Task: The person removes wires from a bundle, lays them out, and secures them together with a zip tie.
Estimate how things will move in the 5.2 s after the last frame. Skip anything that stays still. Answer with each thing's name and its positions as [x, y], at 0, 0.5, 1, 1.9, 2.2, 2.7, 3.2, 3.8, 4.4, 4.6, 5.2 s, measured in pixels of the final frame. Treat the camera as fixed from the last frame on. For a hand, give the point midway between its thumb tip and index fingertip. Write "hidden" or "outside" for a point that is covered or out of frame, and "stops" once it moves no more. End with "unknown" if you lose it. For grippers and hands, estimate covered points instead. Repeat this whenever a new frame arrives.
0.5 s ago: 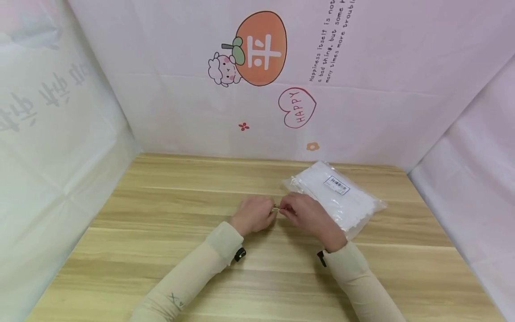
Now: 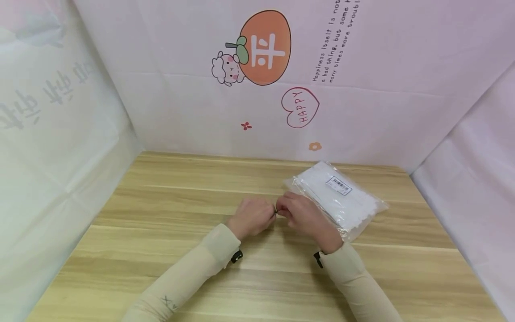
bundle of colored wires: [275, 211] [267, 213] [265, 212] [245, 213] [239, 214] [230, 214] [218, 216] [215, 214] stops
left hand: [273, 217] [264, 219] [262, 217] [243, 218] [236, 220] [228, 220] [218, 221] [214, 220] stops
right hand: [283, 212] [287, 213] [280, 212] [304, 210] [315, 212] [320, 210] [326, 210] [328, 209] [336, 211] [337, 212] [342, 213]

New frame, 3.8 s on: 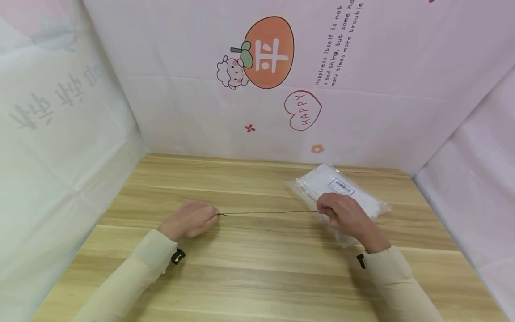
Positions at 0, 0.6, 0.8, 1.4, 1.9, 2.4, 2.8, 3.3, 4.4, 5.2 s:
bundle of colored wires: [219, 214] [217, 214] [218, 215] [217, 214] [216, 211] [213, 210] [208, 212] [194, 213] [228, 205] [215, 208]
thin brown wire: [269, 212] [270, 213] [270, 214] [271, 214] [268, 221] [260, 232] [263, 217] [267, 223] [272, 222] [267, 213]
left hand: [218, 220] [216, 220] [216, 220] [217, 221] [216, 218] [213, 216] [208, 217] [198, 218] [232, 213] [212, 208]
right hand: [330, 210] [339, 212] [339, 212] [344, 213] [326, 228] [318, 235] [326, 220] unknown

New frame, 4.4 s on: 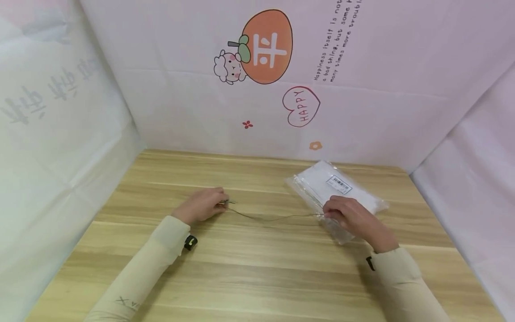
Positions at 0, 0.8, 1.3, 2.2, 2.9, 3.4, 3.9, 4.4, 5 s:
bundle of colored wires: [225, 202] [212, 205] [207, 205] [205, 205] [226, 207] [241, 209] [249, 212] stops
thin brown wire: [270, 219] [265, 210] [263, 212] [261, 209] stops
left hand: [230, 210] [209, 206] [206, 209] [209, 212] [229, 211] [241, 214] [249, 218] stops
right hand: [331, 216] [329, 212] [325, 214] [322, 216] [300, 211] [278, 212] [268, 213] [267, 217] [274, 213]

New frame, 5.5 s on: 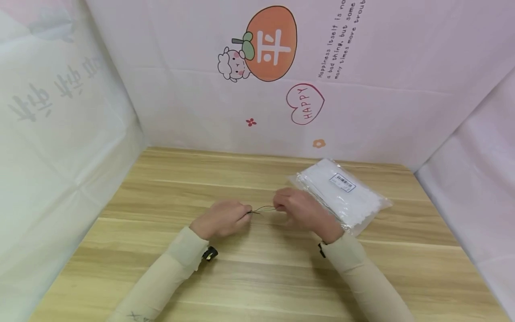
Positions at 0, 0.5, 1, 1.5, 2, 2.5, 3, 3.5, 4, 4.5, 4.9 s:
bundle of colored wires: [249, 212] [226, 212] [225, 211] [219, 204] [210, 207] [209, 207] [208, 208] [211, 207] [209, 206] [209, 206] [202, 203]
left hand: [250, 218] [231, 219] [229, 218] [222, 212] [216, 215] [215, 215] [212, 214] [217, 210] [212, 212] [212, 212] [207, 211]
right hand: [286, 209] [319, 204] [324, 207] [327, 208] [336, 210] [335, 212] [332, 212] [330, 211] [329, 210] [325, 215] [328, 215]

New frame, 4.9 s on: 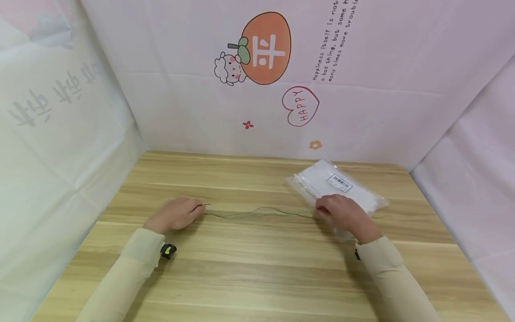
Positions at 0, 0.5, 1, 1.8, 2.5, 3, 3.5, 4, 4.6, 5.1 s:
bundle of colored wires: [200, 205] [204, 208] [225, 207] [258, 213] [259, 218] [242, 212] [230, 212] [222, 211] hidden hidden
thin black wire: hidden hidden hidden hidden [266, 218] [274, 210] [275, 211] [271, 212] stops
left hand: [206, 212] [209, 214] [228, 213] [260, 220] [261, 224] [247, 220] [233, 219] [231, 214] [224, 218] [221, 221]
right hand: [324, 214] [324, 213] [309, 215] [279, 219] [279, 219] [306, 208] [321, 211] [327, 211] [328, 212] [333, 212]

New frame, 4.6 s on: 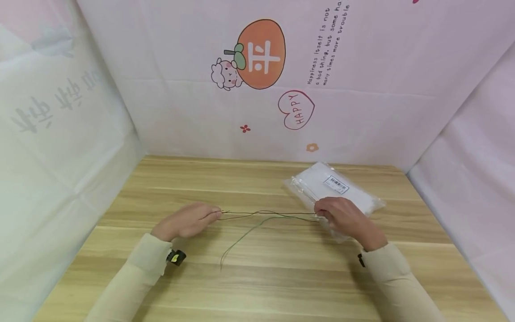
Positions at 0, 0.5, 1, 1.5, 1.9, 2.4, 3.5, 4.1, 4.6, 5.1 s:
bundle of colored wires: hidden hidden hidden hidden hidden hidden hidden [201, 215] [222, 213] [246, 215]
thin black wire: [268, 213] [268, 214] [268, 215] [266, 216] [265, 217] [265, 218] [260, 222] stops
left hand: [222, 220] [219, 223] [220, 221] [217, 223] [215, 225] [217, 223] [210, 227] [208, 222] [225, 220] [248, 222]
right hand: [325, 213] [329, 213] [331, 215] [331, 216] [333, 218] [333, 217] [322, 220] [325, 216] [308, 216] [285, 218]

